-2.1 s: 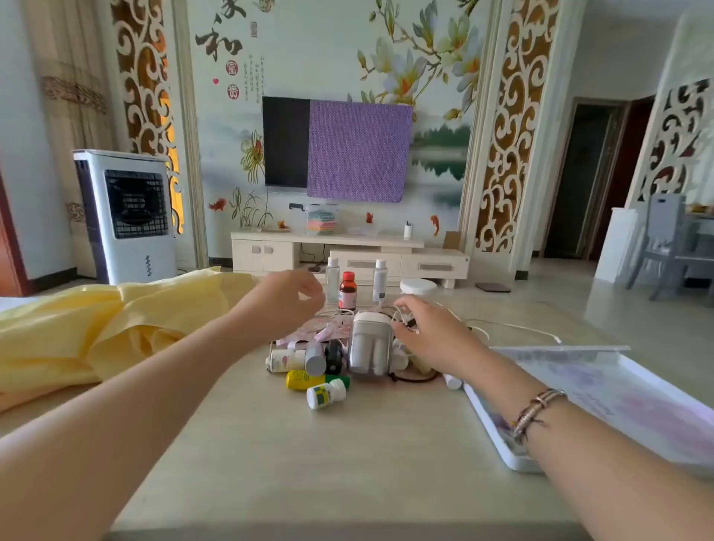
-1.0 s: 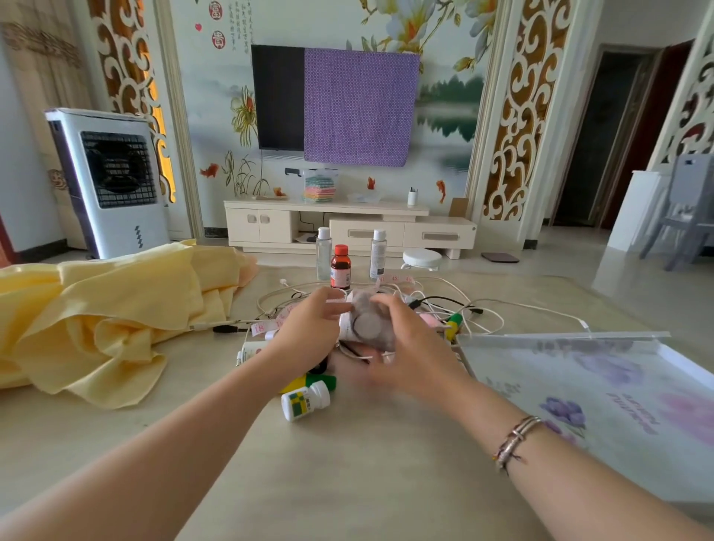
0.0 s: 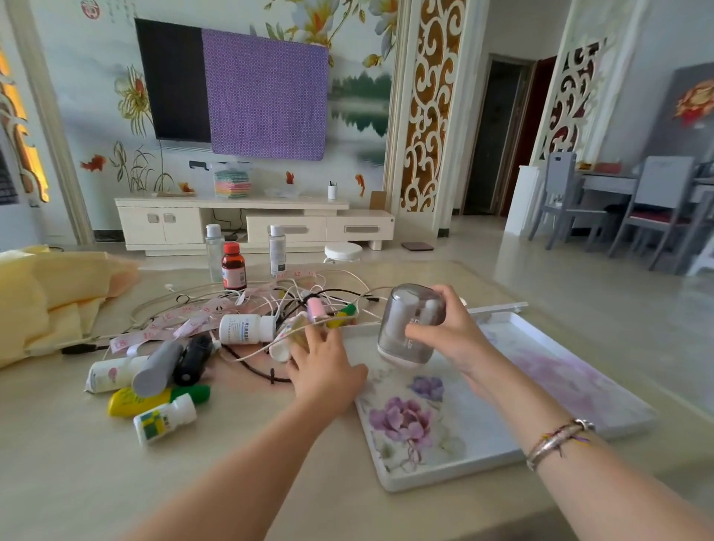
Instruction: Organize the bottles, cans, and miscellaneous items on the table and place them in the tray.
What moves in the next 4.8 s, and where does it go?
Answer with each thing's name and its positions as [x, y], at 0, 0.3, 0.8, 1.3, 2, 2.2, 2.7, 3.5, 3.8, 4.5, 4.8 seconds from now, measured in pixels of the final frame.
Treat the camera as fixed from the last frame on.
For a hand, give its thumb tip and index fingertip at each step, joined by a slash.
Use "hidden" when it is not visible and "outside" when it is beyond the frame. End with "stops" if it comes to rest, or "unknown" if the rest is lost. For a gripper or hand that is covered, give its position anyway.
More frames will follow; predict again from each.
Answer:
translucent gray container with white lid: [409, 325] [397, 336] [392, 322] [392, 320] [450, 312] [437, 299] stops
white floral tray: [496, 390] [429, 408] [401, 408] stops
clear bottle with white cap: [214, 253] [214, 253] [214, 253] [214, 253] [214, 253] [214, 253] [214, 253] [214, 258] [194, 246] [370, 290] [395, 309]
left hand: [359, 364]/[339, 336] [293, 375]/[287, 343] [315, 324]/[309, 321] [307, 324]/[304, 332] [291, 344]/[308, 335] [287, 341]/[307, 339] [202, 283]/[217, 273] [136, 301]/[145, 291] [140, 295]/[151, 288] [273, 335]/[285, 329] [274, 314]/[286, 307]
right hand: [401, 328]/[413, 299] [402, 335]/[397, 308] [402, 323]/[392, 293] [377, 312]/[387, 281] [439, 323]/[444, 267] [425, 319]/[429, 255] [281, 265]/[276, 250] [211, 235]/[210, 227] [190, 227]/[197, 221] [366, 252]/[377, 255] [391, 279]/[405, 280]

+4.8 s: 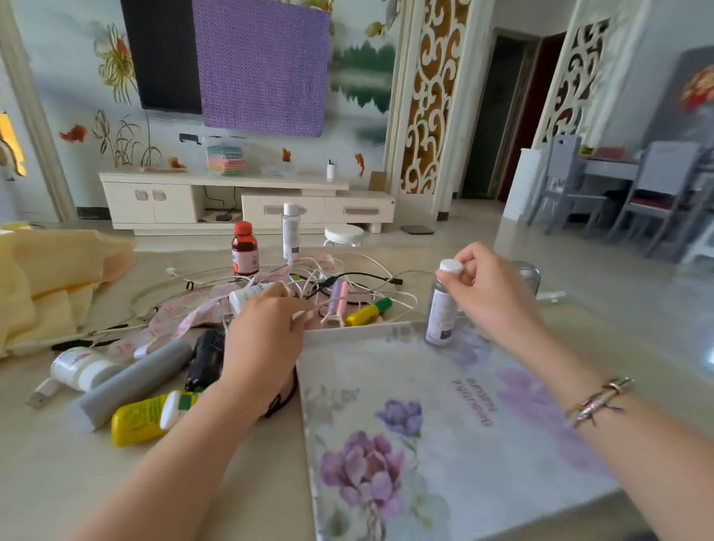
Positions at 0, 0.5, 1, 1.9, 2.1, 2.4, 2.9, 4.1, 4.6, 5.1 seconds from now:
clear bottle with white cap: [444, 302] [472, 303] [475, 295] [473, 290] stops
clear bottle with white cap: [291, 232] [291, 232] [291, 232] [291, 232] [291, 232] [282, 242] [329, 240] [426, 308] stops
left hand: [304, 306]/[316, 298] [303, 328]/[306, 307] [295, 333]/[301, 301] [180, 277]/[197, 268] [154, 276]/[170, 266] [158, 280]/[176, 269] [276, 298]/[284, 300] [304, 338]/[314, 322] [213, 284]/[228, 286] [172, 287]/[187, 293]
right hand: [440, 267]/[455, 269] [477, 267]/[478, 254] [478, 310]/[459, 295] [282, 232]/[276, 219] [274, 221]/[268, 193] [284, 230]/[281, 211] [330, 217]/[343, 196] [436, 286]/[456, 240] [274, 256]/[276, 233] [244, 232]/[245, 227]

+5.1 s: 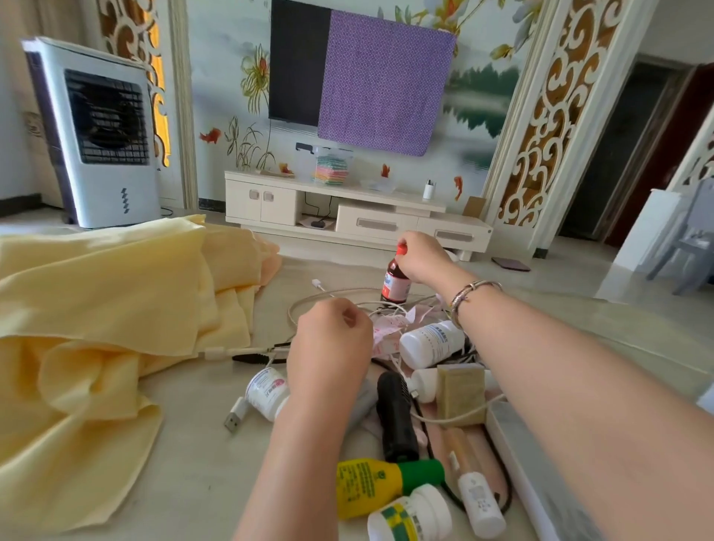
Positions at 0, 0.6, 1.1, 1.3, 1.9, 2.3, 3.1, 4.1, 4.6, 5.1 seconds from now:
brown medicine bottle with red cap: [396, 278] [604, 347] outside outside outside stops
wide white pill bottle with blue text: [432, 344] [432, 344] [432, 344] [432, 344] [432, 344] [437, 343] [641, 411] [655, 445] stops
gray cylindrical tube: [363, 404] [363, 404] [363, 404] [363, 404] [363, 404] [363, 404] [363, 404] [363, 404] [325, 426] [571, 377]
left hand: [355, 312]/[367, 321] [449, 341]/[452, 347] [498, 385]/[500, 386] [491, 389]/[498, 392] [403, 348]/[407, 340] [410, 363]/[418, 354] [482, 379]/[507, 390] [286, 317]/[313, 312] [270, 325]/[292, 321] [396, 350]/[416, 350]
right hand: [403, 254]/[399, 248] [590, 286]/[580, 273] [657, 364]/[655, 346] [674, 363]/[690, 358] [496, 330]/[469, 314] [454, 319]/[471, 336] [614, 379]/[624, 353] [433, 375]/[406, 354] [354, 405]/[332, 377] [576, 377]/[565, 357]

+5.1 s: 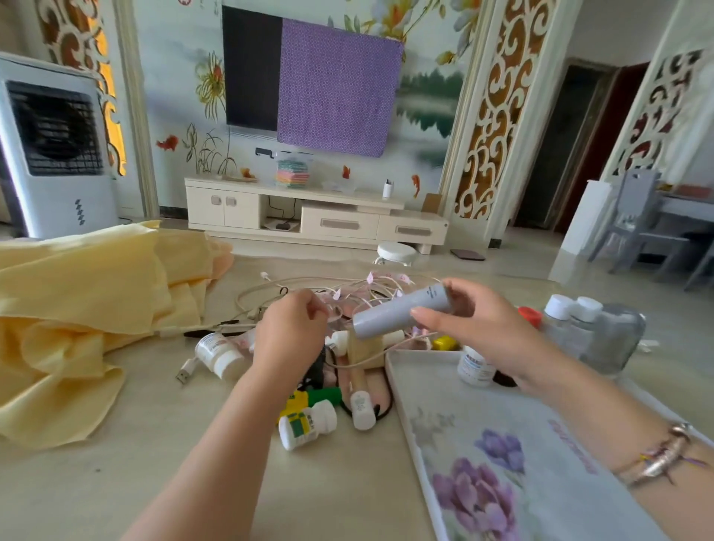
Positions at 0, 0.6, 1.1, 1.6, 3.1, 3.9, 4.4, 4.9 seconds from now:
gray cylindrical tube: [402, 311] [469, 331] [449, 343] [458, 344] [457, 336] stops
white bottle with blue and pink label: [371, 340] [371, 340] [371, 340] [371, 340] [437, 334] [425, 351] [433, 330] [433, 330]
slim tan bottle with white cap: [360, 399] [360, 399] [360, 399] [360, 399] [360, 399] [360, 399] [361, 400] [416, 355]
left hand: [312, 315]/[328, 315] [333, 325]/[350, 326] [323, 327]/[339, 327] [323, 328]/[337, 330] [304, 328]/[331, 319] [307, 329]/[332, 331] [293, 329]/[316, 330] [297, 331]/[324, 332]
right hand: [412, 314]/[415, 304] [430, 338]/[452, 324] [425, 346]/[448, 310] [445, 346]/[453, 300] [427, 303]/[443, 304] [397, 331]/[406, 322] [350, 403]/[348, 372] [412, 339]/[414, 333]

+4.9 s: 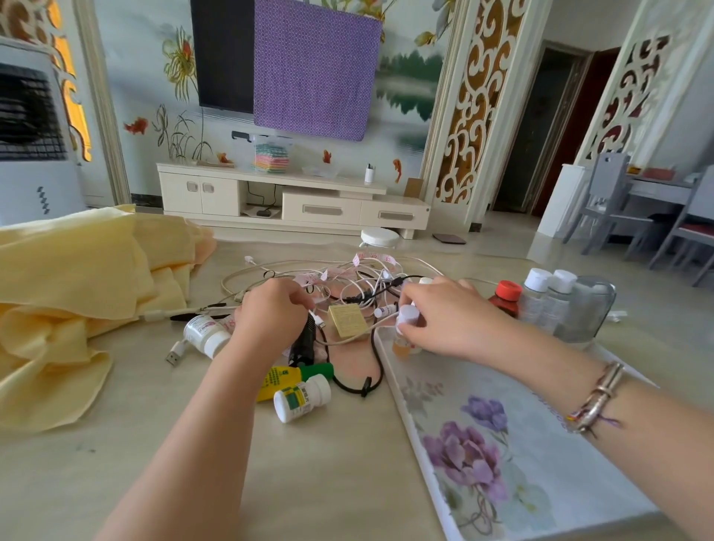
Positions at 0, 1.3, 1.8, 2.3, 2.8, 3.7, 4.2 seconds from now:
slim tan bottle with white cap: [405, 329] [395, 316] stops
small white pill bottle with pink logo: [206, 336] hidden [287, 300] [379, 312] [407, 345] stops
black flashlight: [302, 341] [302, 341] [302, 341] [302, 341] [307, 332] [377, 289] [425, 289]
left hand: [287, 311]/[314, 311] [231, 311]/[249, 298] [290, 281]/[291, 263] [339, 277]/[337, 295] [320, 323]/[286, 311] [370, 290]/[363, 271] [395, 307]/[382, 287]
right hand: [400, 313]/[402, 308] [304, 339]/[289, 343] [323, 309]/[324, 293] [376, 320]/[389, 301] [403, 344]/[399, 320] [398, 307]/[411, 291] [425, 285]/[436, 277]

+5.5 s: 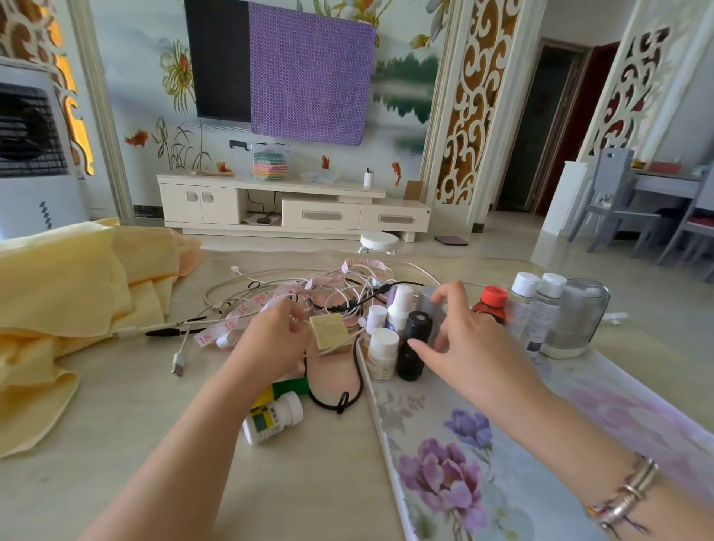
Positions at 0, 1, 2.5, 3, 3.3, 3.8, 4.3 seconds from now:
white pill bottle with green and yellow label: [272, 418] [284, 404] [437, 356] stops
yellow glue bottle with green cap: [277, 392] [277, 392] [277, 392] [265, 396] [270, 388] [445, 331] [458, 346]
left hand: [304, 321]/[306, 315] [236, 311]/[250, 316] [281, 316]/[294, 325] [229, 309]/[249, 311] [235, 305]/[254, 309] [311, 315]/[324, 316] [345, 336]/[351, 333]
right hand: [406, 334]/[434, 301] [263, 427]/[268, 387] [443, 361]/[455, 345] [287, 388]/[271, 362] [285, 378]/[275, 367] [454, 304]/[455, 309] [459, 325]/[475, 334]

